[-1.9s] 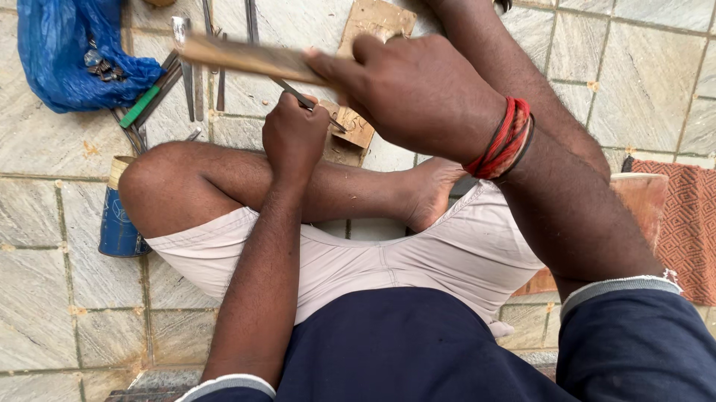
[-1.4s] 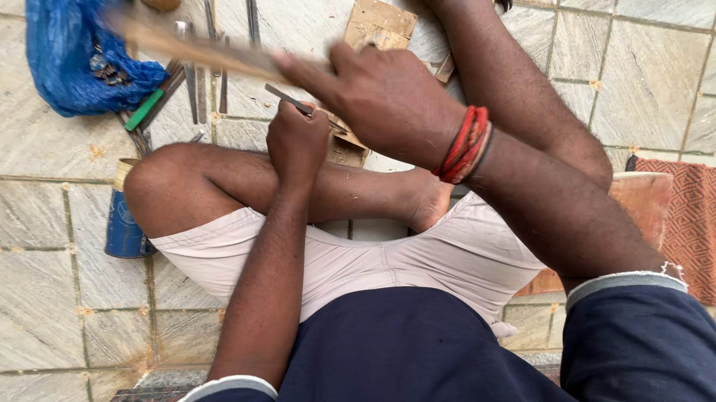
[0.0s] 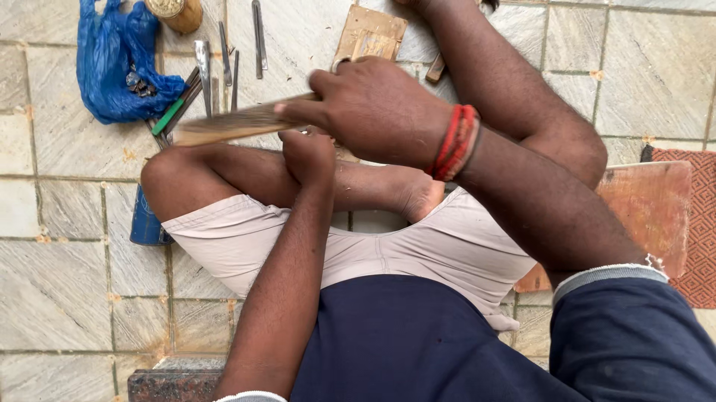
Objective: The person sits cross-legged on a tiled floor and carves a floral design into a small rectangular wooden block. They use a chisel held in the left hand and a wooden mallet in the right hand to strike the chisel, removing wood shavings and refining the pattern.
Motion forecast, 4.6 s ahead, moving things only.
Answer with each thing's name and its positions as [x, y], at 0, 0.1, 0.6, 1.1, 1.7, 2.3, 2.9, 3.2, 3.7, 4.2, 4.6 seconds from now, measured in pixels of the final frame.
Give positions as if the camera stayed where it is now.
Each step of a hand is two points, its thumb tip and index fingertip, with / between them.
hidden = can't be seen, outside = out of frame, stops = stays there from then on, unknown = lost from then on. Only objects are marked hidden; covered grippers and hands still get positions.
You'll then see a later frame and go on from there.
wooden mallet stick: [263, 118] [291, 125] [296, 56] [471, 47] [518, 37] [503, 27] [511, 12] [512, 20] [507, 15] [551, 24] [544, 22]
narrow dark chisel: [307, 131] [311, 136] [302, 125] hidden hidden [346, 107] [296, 73] [267, 54] [354, 107] [264, 80] [278, 77]
carved wooden block: [344, 110] [344, 110] [344, 110] [344, 110] [372, 86] [374, 94] [370, 90] [370, 99] [371, 94] stops
notched wooden base board: [369, 39] [369, 39] [369, 39] [369, 39] [369, 75] [357, 88] [355, 74] stops
left hand: [315, 122]/[297, 129] [313, 129]/[302, 123] [315, 123]/[314, 120] [308, 89]/[309, 92] [350, 125]/[347, 75] [355, 141]/[340, 87] [347, 112]/[348, 103] [274, 61]/[283, 60] [355, 115]/[345, 110] [238, 55]/[274, 73] [271, 62]/[286, 72]
right hand: [323, 122]/[283, 108] [332, 127]/[303, 114] [395, 112]/[378, 63] [471, 118]/[455, 111] [492, 120]/[480, 107] [482, 107]/[470, 98] [487, 91]/[474, 83] [490, 94]/[475, 87] [482, 94]/[472, 85] [516, 98]/[497, 85] [515, 95]/[494, 84]

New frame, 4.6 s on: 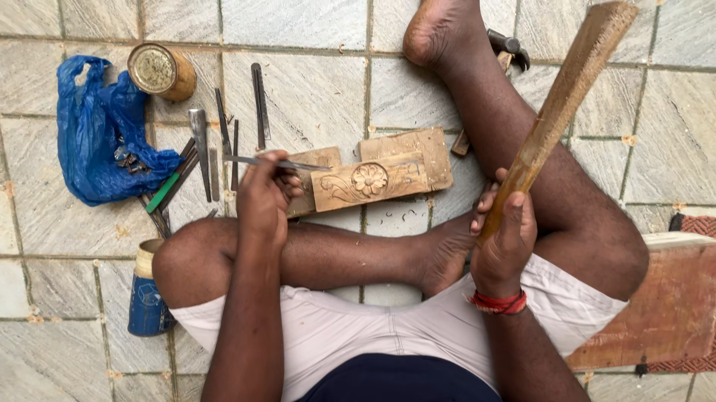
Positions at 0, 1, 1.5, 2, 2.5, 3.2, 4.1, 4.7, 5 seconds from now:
wooden mallet stick: [552, 121] [534, 120] [525, 125] [516, 129] [511, 127] [501, 123] [496, 125] [488, 127] [486, 124]
narrow dark chisel: [277, 163] [324, 203] [290, 177] [319, 154] [320, 197] [337, 208] [274, 172] [292, 168] [235, 115]
left hand: [269, 151]/[285, 157] [333, 198]/[333, 192] [297, 182]/[286, 168] [333, 164]/[330, 155] [331, 194]/[329, 197] [346, 200]/[344, 201] [288, 175]/[272, 161] [308, 175]/[283, 152] [249, 146]/[233, 119]
right hand: [522, 197]/[500, 172] [509, 195]/[487, 173] [505, 199]/[483, 174] [500, 200]/[480, 175] [494, 199]/[478, 175] [488, 199]/[474, 175] [489, 195]/[468, 177] [483, 193]/[463, 178] [480, 194]/[464, 180]

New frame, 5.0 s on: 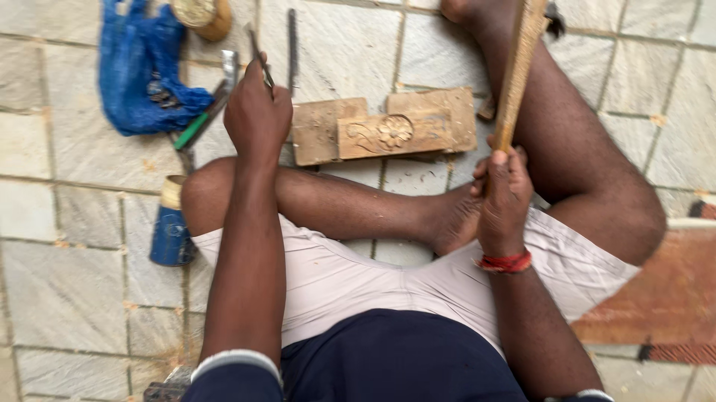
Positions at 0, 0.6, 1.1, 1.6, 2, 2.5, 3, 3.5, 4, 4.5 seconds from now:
wooden mallet stick: [516, 80] [520, 71] [520, 78] [522, 72] [528, 61] [522, 72] [520, 77] [509, 86] [511, 109] [488, 111]
narrow dark chisel: [261, 61] [313, 76] [350, 86] [350, 86] [350, 86] [350, 86] [355, 92] [345, 102] [348, 100] [358, 95]
thin steel gouge: [296, 56] [296, 56] [296, 56] [270, 51] [261, 38] [270, 110] stops
left hand: [273, 93]/[259, 64] [291, 85]/[285, 73] [296, 60]/[291, 53] [272, 54]/[272, 57] [267, 61]/[266, 54] [294, 54]/[289, 51] [342, 88]/[339, 87] [363, 106]/[355, 103] [359, 106]/[353, 102] [368, 104]/[360, 97]
right hand: [501, 153]/[485, 141] [503, 153]/[487, 140] [506, 155]/[489, 141] [506, 150]/[489, 137] [509, 150]/[495, 135] [508, 146]/[493, 133] [509, 149]/[493, 136] [509, 160]/[486, 149] [517, 200]/[486, 176] [500, 195]/[493, 165]

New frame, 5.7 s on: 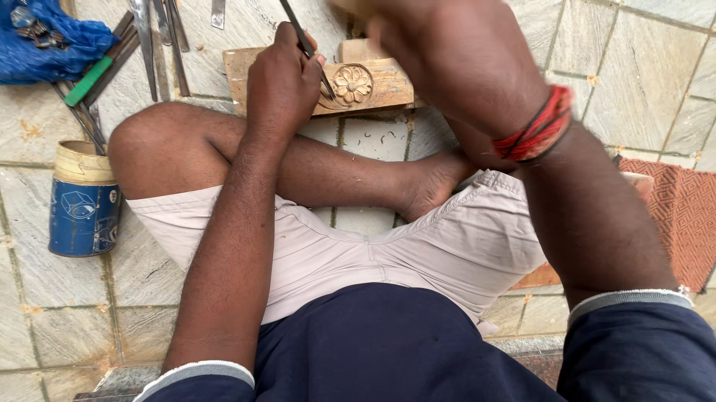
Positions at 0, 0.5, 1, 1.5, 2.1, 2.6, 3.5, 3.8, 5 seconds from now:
wooden mallet stick: [356, 9] [359, 10] [362, 11] [296, 11] [288, 26] [255, 19] [233, 23] [248, 59] [317, 116]
narrow dark chisel: [307, 47] [305, 47] [310, 47] [314, 65] [317, 74] [313, 73] [303, 80] [315, 95] [294, 72]
left hand: [319, 55]/[302, 45] [320, 57]/[306, 49] [320, 59]/[306, 49] [317, 64]/[303, 57] [315, 72]/[301, 69] [314, 74]/[302, 73] [313, 81]/[302, 89] [319, 88]/[307, 98] [308, 89]/[307, 89]
right hand: [370, 38]/[356, 7] [394, 30]/[396, 12] [373, 49]/[353, 10] [358, 52]/[340, 6] [351, 52]/[312, 10] [359, 70]/[316, 25] [365, 99]/[326, 37] [362, 85]/[311, 54] [411, 128]/[379, 108]

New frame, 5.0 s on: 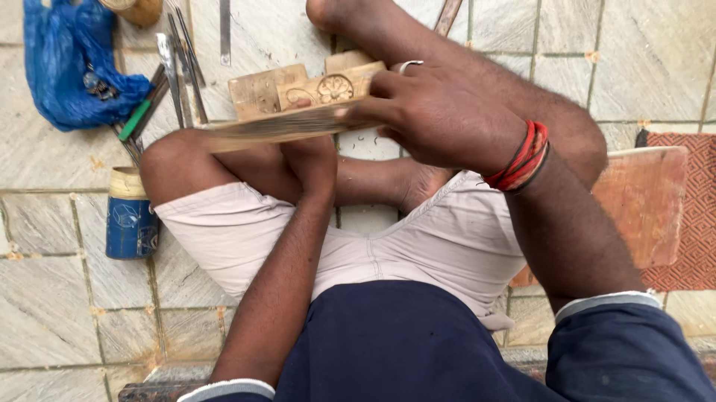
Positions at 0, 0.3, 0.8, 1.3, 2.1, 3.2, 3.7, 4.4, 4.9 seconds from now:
wooden mallet stick: [296, 125] [441, 32] [496, 4] outside [405, 26] [379, 9] hidden hidden [299, 12]
narrow dark chisel: [266, 88] [252, 81] [171, 14] [182, 52] stops
wide flat steel chisel: [225, 30] [225, 30] [225, 30] [225, 30] [275, 21] [279, 25] [280, 27] [274, 36] [275, 40]
left hand: [314, 109]/[314, 109] [250, 75]/[247, 63] [188, 59]/[183, 57] [227, 26]/[216, 26] [305, 54]/[289, 48] [306, 61]/[295, 50] [306, 68]/[295, 56] [303, 70]/[291, 57] [302, 74]/[289, 58]
right hand: [382, 128]/[348, 113] [454, 87]/[454, 28] [503, 55]/[504, 34] [493, 48]/[494, 28] [415, 60]/[411, 22] [346, 10]/[338, 2] [339, 7]/[349, 8] [335, 22]/[353, 14] [321, 37]/[317, 13]

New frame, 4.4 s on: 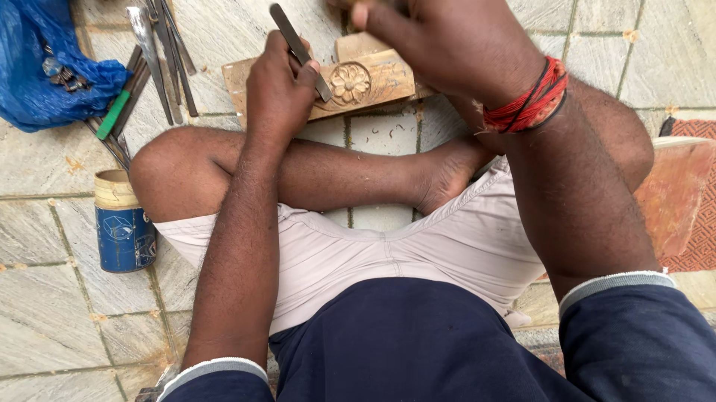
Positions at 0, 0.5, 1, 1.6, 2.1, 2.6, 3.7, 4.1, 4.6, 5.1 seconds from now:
wooden mallet stick: hidden [321, 12] [307, 12] [289, 11] [264, 29] [271, 44] [470, 34] [454, 32] [497, 36] [396, 192]
wide flat steel chisel: [300, 53] [300, 59] [302, 63] [300, 67] [303, 78] [304, 85] [333, 23] [285, 95] [348, 149] [344, 119]
left hand: [315, 65]/[300, 49] [313, 70]/[298, 52] [316, 74]/[299, 56] [315, 80]/[298, 65] [314, 82]/[295, 73] [315, 84]/[293, 81] [331, 36]/[331, 15] [296, 87]/[287, 77] [342, 143]/[359, 129] [342, 128]/[350, 110]
right hand: [364, 22]/[382, 9] [348, 42]/[341, 11] unknown

